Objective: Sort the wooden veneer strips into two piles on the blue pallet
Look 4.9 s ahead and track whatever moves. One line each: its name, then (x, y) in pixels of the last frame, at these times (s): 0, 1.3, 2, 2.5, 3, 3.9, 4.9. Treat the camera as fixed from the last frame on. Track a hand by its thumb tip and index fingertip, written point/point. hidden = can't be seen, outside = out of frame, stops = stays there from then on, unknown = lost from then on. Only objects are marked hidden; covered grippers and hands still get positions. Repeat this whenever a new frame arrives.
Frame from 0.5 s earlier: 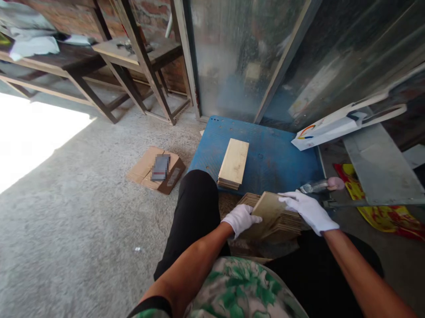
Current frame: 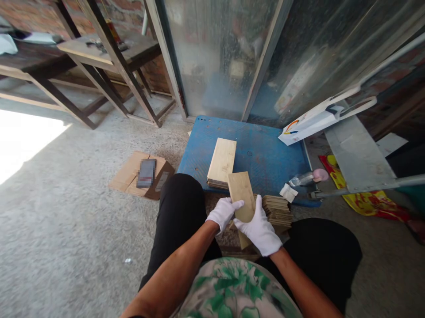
wooden veneer strip: (243, 203) (250, 162) (244, 165) (243, 166) stops
left hand: (249, 203)/(246, 203) (245, 215)/(241, 210) (247, 217)/(246, 211) (247, 214)/(245, 212) (251, 202)/(249, 203) (281, 219)/(284, 220) (292, 233)/(284, 235)
right hand: (236, 220)/(261, 197) (239, 165)/(262, 164) (236, 171)/(257, 166) (235, 170)/(256, 169) (262, 163)/(258, 169) (302, 186)/(270, 174) (343, 183)/(293, 163)

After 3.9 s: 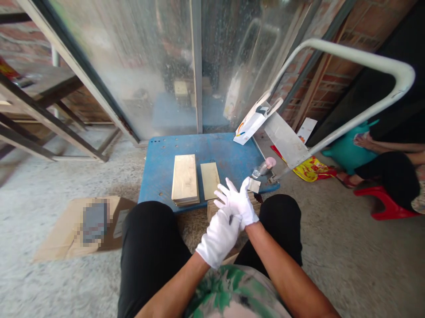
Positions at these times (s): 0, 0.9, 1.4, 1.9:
left hand: (237, 215)/(241, 214) (245, 223)/(242, 228) (239, 221)/(237, 229) unknown
right hand: (249, 180)/(225, 178) (265, 169)/(230, 165) (255, 174)/(223, 171) (257, 175)/(225, 171)

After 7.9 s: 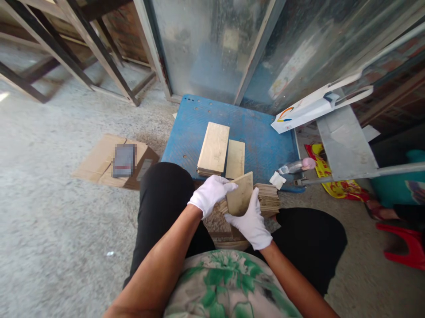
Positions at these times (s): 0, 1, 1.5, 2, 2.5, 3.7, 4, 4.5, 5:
wooden veneer strip: (240, 196) (250, 157) (238, 154) (238, 155) (235, 159) stops
left hand: (237, 187)/(231, 195) (245, 192)/(242, 195) (245, 204)/(239, 206) (245, 204)/(240, 208) (246, 206)/(240, 209) (236, 223)/(233, 210) (237, 219)/(233, 211) (236, 221)/(234, 217) (236, 222)/(234, 218)
right hand: (227, 215)/(258, 190) (239, 154)/(262, 150) (227, 152)/(250, 149) (227, 154)/(248, 151) (233, 150)/(249, 152) (254, 206)/(253, 203) (253, 207)/(253, 203) (248, 217)/(250, 204) (246, 217)/(247, 216)

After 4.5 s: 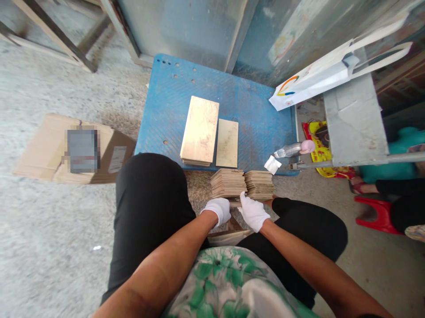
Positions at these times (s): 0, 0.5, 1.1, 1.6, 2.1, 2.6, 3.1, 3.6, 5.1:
wooden veneer strip: (235, 205) (234, 204) (242, 203) (250, 194) (239, 180) (237, 175) (241, 146) (230, 138) (226, 142)
left hand: (228, 214)/(226, 209) (228, 215)/(226, 210) (230, 207)/(230, 200) (243, 194)/(240, 194) (234, 177)/(236, 176) (234, 174)/(234, 177) (236, 182)/(232, 173) (245, 200)/(242, 193) (243, 230)/(236, 223)
right hand: (240, 207)/(243, 193) (239, 207)/(240, 205) (253, 202)/(256, 202) (263, 189)/(266, 189) (232, 193)/(260, 168) (224, 190)/(252, 167) (229, 148)/(254, 135) (217, 141)/(244, 130) (239, 179)/(240, 184)

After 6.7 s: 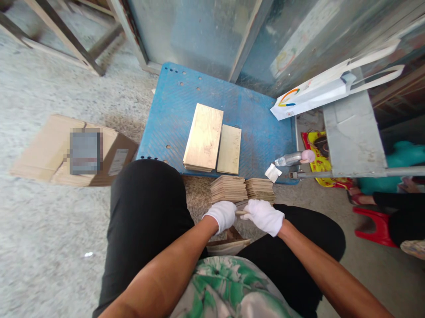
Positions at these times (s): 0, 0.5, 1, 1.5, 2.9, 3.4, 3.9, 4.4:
wooden veneer strip: (241, 214) (239, 200) (233, 188) (249, 165) (231, 145) stops
left hand: (235, 219)/(235, 217) (239, 195)/(234, 201) (239, 184)/(236, 187) (233, 172)/(229, 173) (247, 215)/(242, 213) (246, 232)/(238, 227) (226, 214)/(221, 210) (221, 207)/(221, 205)
right hand: (241, 217)/(247, 216) (239, 221)/(266, 184) (225, 214)/(254, 178) (236, 168)/(258, 151) (218, 144)/(241, 140) (239, 160)/(239, 160) (242, 210)/(243, 212) (238, 210)/(238, 207)

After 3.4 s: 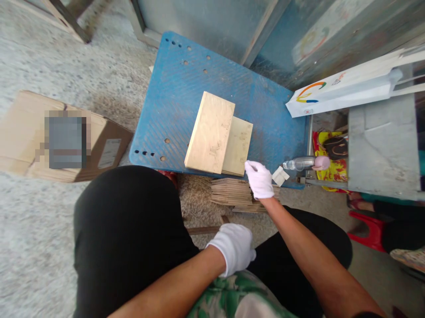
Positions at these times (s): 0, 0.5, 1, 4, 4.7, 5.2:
wooden veneer strip: hidden (242, 213) (235, 211) (238, 148) stops
left hand: (255, 254)/(244, 244) (230, 225)/(224, 219) (225, 214)/(223, 210) (249, 200)/(240, 191) (251, 201)/(241, 192) (247, 195)/(238, 185)
right hand: (248, 164)/(247, 163) (246, 216)/(245, 217) (241, 215)/(241, 210) (246, 131)/(243, 138) (253, 133)/(252, 136) (254, 178)/(250, 180)

